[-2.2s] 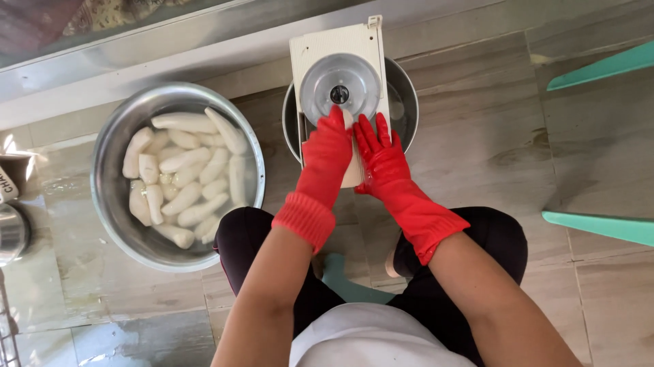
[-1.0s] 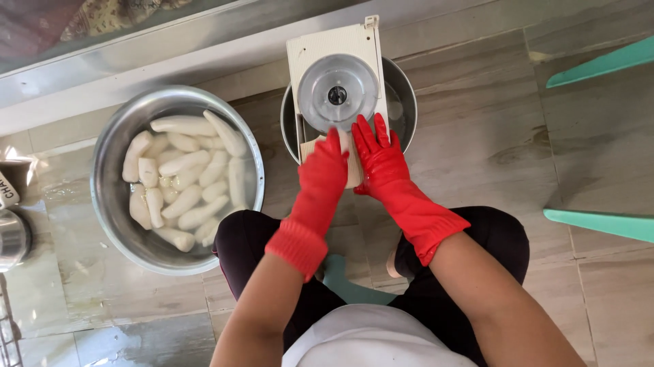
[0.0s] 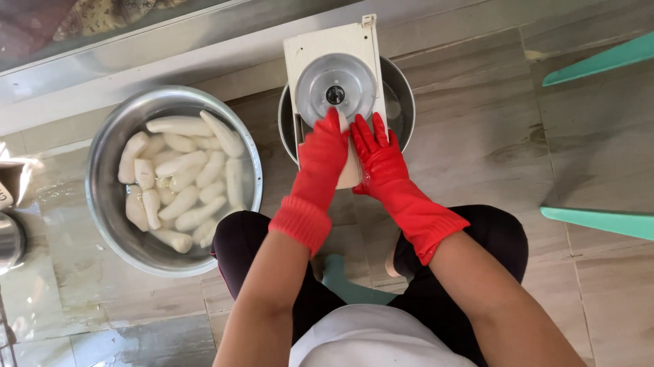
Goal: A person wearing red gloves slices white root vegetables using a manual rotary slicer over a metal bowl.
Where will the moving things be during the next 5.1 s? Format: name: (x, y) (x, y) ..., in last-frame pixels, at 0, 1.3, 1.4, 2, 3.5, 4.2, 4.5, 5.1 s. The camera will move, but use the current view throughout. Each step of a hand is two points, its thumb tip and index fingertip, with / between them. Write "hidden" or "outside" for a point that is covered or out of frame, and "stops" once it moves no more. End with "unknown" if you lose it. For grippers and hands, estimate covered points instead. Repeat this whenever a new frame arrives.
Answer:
short peeled white root piece: (341, 121) (342, 147) (342, 131) (343, 121) hidden (343, 137) (342, 124) (342, 141)
left hand: (345, 129)/(334, 119) (346, 157)/(331, 130) (347, 141)/(331, 114) (347, 128)/(330, 103) (340, 158)/(334, 134) (341, 146)/(336, 120) (342, 133)/(335, 107) (341, 152)/(334, 124)

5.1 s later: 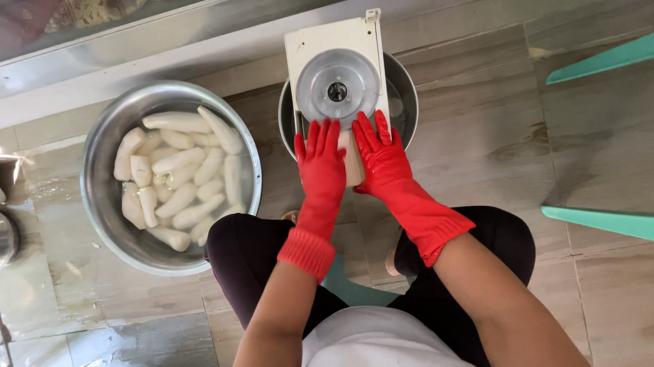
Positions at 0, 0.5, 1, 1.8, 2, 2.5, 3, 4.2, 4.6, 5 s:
short peeled white root piece: (343, 141) (343, 135) (345, 130) (345, 120) (343, 124) (343, 122) (344, 119) (345, 144) (344, 115) (347, 110)
left hand: (342, 151)/(335, 122) (344, 146)/(336, 117) (345, 141)/(337, 113) (345, 129)/(337, 102) (344, 131)/(335, 106) (345, 131)/(336, 106) (344, 127)/(335, 101) (341, 153)/(337, 127) (343, 124)/(336, 100) (346, 119)/(339, 92)

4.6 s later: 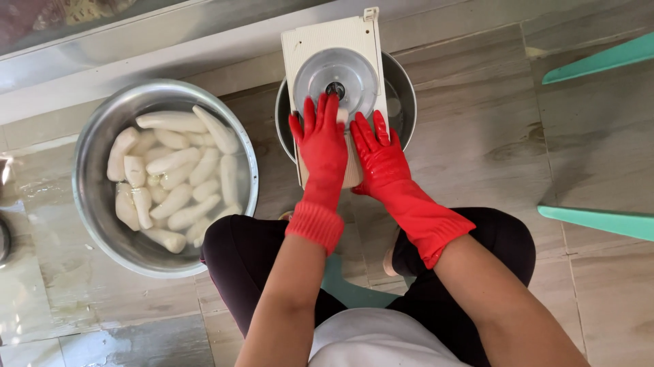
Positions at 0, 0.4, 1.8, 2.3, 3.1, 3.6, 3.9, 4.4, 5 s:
short peeled white root piece: (341, 116) (344, 111) (338, 136) (340, 141) hidden hidden hidden hidden hidden
left hand: (340, 126)/(333, 101) (343, 120)/(336, 93) (336, 144)/(331, 117) (339, 149)/(333, 122) (330, 138)/(336, 113) (335, 118)/(339, 94) (338, 132)/(341, 111) (339, 135)/(343, 112) (340, 126)/(342, 103)

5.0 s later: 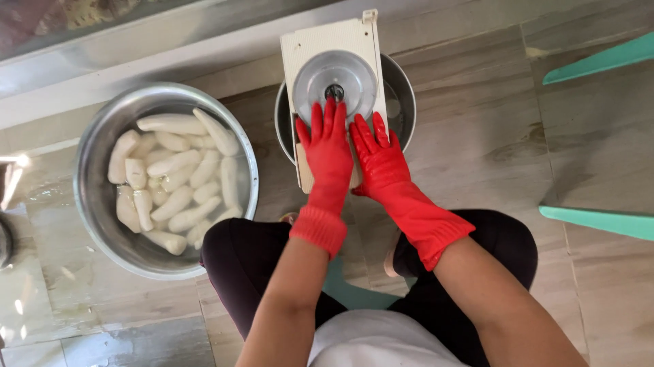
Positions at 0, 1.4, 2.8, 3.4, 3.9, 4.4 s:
left hand: (339, 126)/(341, 103) (349, 132)/(335, 105) (345, 105)/(328, 78) (336, 92)/(324, 71) (357, 171)/(351, 138) (336, 187)/(340, 178)
right hand: (355, 189)/(350, 127) (352, 188)/(350, 129) (355, 190)/(350, 128) (355, 190)/(351, 128) (354, 178)/(353, 121) (343, 182)/(341, 121)

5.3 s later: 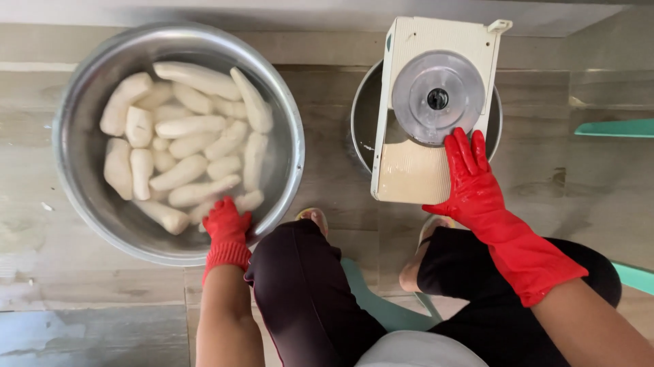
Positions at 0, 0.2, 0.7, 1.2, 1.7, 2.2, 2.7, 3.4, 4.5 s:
long tapered peeled white root: (241, 204) (248, 199) (259, 168) (281, 130) (438, 191) (468, 152) (474, 129) (432, 144) (403, 128)
left hand: (250, 213)/(228, 200) (256, 208)/(236, 198) (273, 186)/(255, 178) (303, 141)/(292, 134) (468, 194)/(440, 198) (486, 139)/(451, 127) (525, 145)/(468, 111) (478, 162)/(444, 124) (447, 139)/(421, 106)
right hand: (416, 206)/(446, 140) (429, 211)/(458, 143) (433, 217)/(462, 147) (432, 219)/(454, 151) (442, 214)/(460, 148) (454, 213)/(473, 150) (441, 215)/(460, 151) (445, 210)/(466, 146) (443, 210)/(464, 147)

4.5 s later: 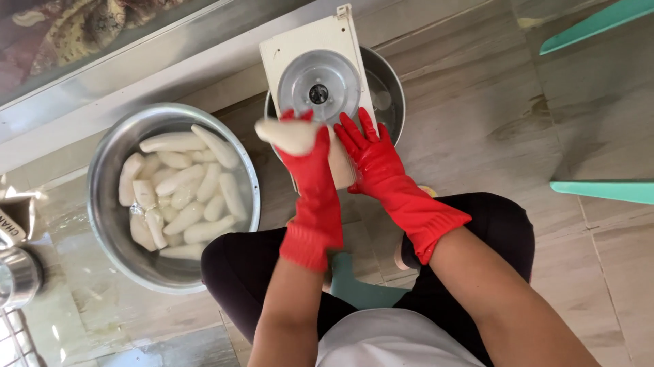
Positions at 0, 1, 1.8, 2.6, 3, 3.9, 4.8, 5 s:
long tapered peeled white root: (288, 135) (285, 133) (285, 138) (284, 122) (289, 147) (285, 137) (285, 107) (291, 148)
left hand: (327, 129)/(290, 112) (321, 129)/(282, 113) (325, 133)/(284, 117) (329, 117)/(283, 103) (328, 137)/(286, 124) (324, 132)/(280, 118) (332, 114)/(285, 99) (330, 139)/(291, 129)

